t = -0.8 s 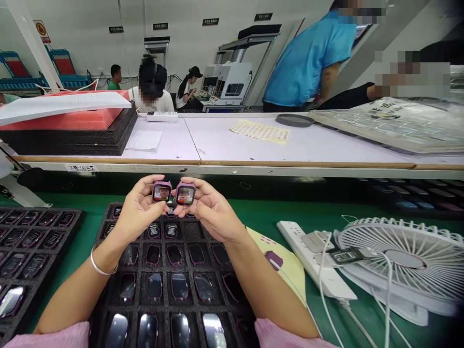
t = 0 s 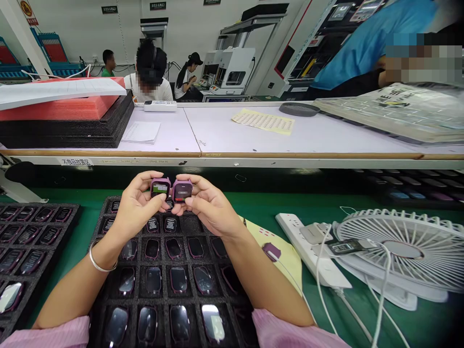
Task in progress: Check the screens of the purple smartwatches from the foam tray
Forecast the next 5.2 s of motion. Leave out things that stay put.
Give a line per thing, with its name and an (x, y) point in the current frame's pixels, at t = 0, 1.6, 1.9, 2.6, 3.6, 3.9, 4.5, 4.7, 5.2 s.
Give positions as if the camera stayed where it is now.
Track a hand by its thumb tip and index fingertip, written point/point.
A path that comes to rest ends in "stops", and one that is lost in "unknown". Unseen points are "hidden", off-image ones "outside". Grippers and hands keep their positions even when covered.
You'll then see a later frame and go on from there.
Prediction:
purple smartwatch: (160, 189) (169, 198) (171, 204) (181, 224) (193, 221) stops
purple smartwatch: (183, 191) hidden (241, 204) (199, 215) (213, 219) (215, 221) stops
purple smartwatch: (129, 248) (129, 248) (129, 248) (129, 248) (129, 248) (129, 248) (129, 248) (129, 248) (144, 238)
left hand: (167, 195)/(162, 176) (172, 196)/(172, 185) unknown

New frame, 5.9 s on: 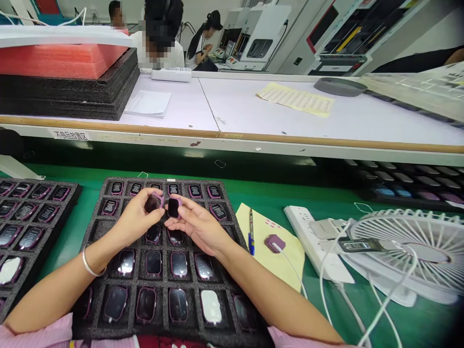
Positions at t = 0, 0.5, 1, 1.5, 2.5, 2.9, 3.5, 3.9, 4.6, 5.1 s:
purple smartwatch: (153, 203) (150, 214) (149, 212) (148, 214) (148, 214) (147, 216) (149, 216) (150, 218) (158, 211) (160, 214)
purple smartwatch: (173, 208) (172, 213) (173, 214) (174, 215) (177, 216) (177, 217) (177, 217) (176, 220) (177, 211) (177, 212)
left hand: (163, 209)/(162, 195) (155, 221)/(157, 206) (157, 218)/(155, 201) (155, 217)/(155, 203) (155, 218)/(154, 203) (155, 218)/(153, 202) (156, 220)/(155, 204) (157, 221)/(157, 205) (159, 206)/(159, 197) (164, 217)/(161, 204)
right hand: (177, 208)/(170, 196) (175, 219)/(167, 203) (179, 218)/(166, 202) (181, 219)/(167, 203) (185, 218)/(170, 202) (185, 219)/(169, 204) (186, 220)/(168, 205) (186, 222)/(168, 206) (178, 211)/(173, 201) (175, 216)/(172, 203)

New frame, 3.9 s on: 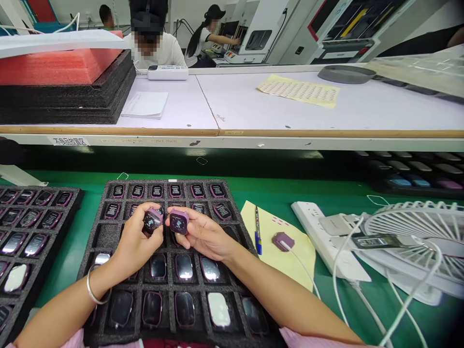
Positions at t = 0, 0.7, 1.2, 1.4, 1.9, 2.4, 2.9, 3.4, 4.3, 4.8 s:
purple smartwatch: (152, 221) (159, 214) (161, 217) (162, 217) (160, 217) (160, 217) (163, 220) (163, 221) (164, 218) hidden
purple smartwatch: (178, 223) (179, 213) (179, 214) (180, 214) (181, 216) (180, 216) (181, 218) (181, 217) (179, 214) (193, 257)
left hand: (159, 225)/(158, 208) (160, 209)/(160, 199) (166, 220)/(163, 207) (166, 221)/(164, 203) (165, 219)/(161, 205) (164, 223)/(162, 207) (163, 215)/(164, 209) (166, 219)/(165, 210) (169, 225)/(168, 205) unknown
right hand: (188, 225)/(169, 209) (180, 213)/(175, 203) (178, 219)/(174, 205) (178, 217)/(173, 204) (178, 221)/(173, 205) (177, 226)/(174, 202) (179, 214)/(175, 208) (177, 224)/(175, 209) (177, 223)/(174, 202) (185, 279)/(182, 230)

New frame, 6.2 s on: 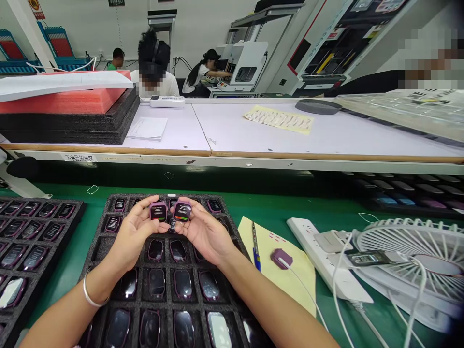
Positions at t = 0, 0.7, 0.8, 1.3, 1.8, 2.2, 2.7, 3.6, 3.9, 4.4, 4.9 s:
purple smartwatch: (159, 212) (160, 214) (160, 214) (161, 216) (161, 216) (159, 215) (156, 213) (157, 216) (157, 217) (162, 218) (165, 221)
left hand: (163, 219)/(158, 198) (157, 212)/(160, 198) (157, 212)/(160, 198) (157, 213)/(160, 199) (157, 214)/(161, 201) (160, 217)/(160, 200) (163, 223)/(158, 199) (163, 227)/(160, 202) (165, 226)/(161, 204) (166, 229)/(163, 203) (166, 225)/(166, 208)
right hand: (191, 207)/(179, 200) (189, 212)/(179, 203) (189, 212)/(179, 203) (189, 213)/(179, 203) (189, 214)/(180, 204) (188, 215)/(179, 204) (183, 225)/(179, 205) (178, 229)/(174, 207) (177, 229)/(174, 208) (180, 232)/(176, 208) (178, 225)/(176, 211)

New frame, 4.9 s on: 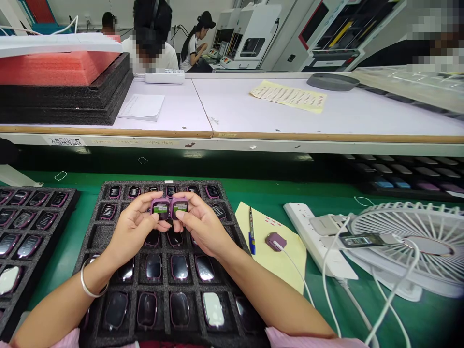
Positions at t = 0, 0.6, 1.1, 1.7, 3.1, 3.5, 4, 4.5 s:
purple smartwatch: (160, 209) (160, 209) (158, 205) (153, 202) (132, 29) (150, 181) (157, 207) (156, 209)
purple smartwatch: (180, 208) (179, 208) (179, 204) (179, 205) (217, 33) (186, 180) (181, 207) (180, 208)
left hand: (161, 213)/(162, 195) (161, 214)/(162, 195) (158, 212)/(157, 186) (160, 211)/(154, 185) (151, 71)/outside (160, 196)/(152, 160) (165, 219)/(158, 192) (163, 213)/(157, 197)
right hand: (174, 213)/(173, 198) (174, 218)/(173, 198) (176, 215)/(176, 189) (181, 207)/(177, 191) outside (185, 196)/(181, 165) (182, 220)/(178, 194) (179, 211)/(175, 197)

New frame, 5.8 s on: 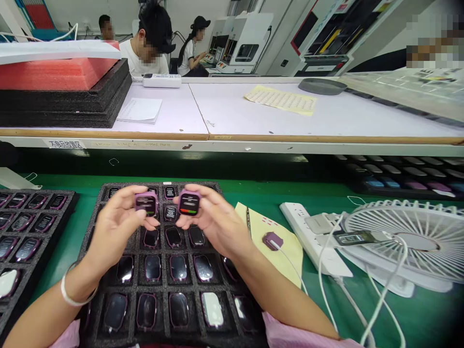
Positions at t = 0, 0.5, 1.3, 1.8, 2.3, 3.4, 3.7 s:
purple smartwatch: (146, 204) (122, 221) (96, 238) (94, 240) (90, 240) (96, 238) (98, 237)
purple smartwatch: (189, 203) (167, 216) (144, 231) (130, 239) (123, 238) (122, 245) hidden
purple smartwatch: (151, 237) (151, 237) hidden hidden hidden (151, 182) (147, 198)
purple smartwatch: (174, 237) (174, 237) hidden hidden hidden (175, 197) (171, 205)

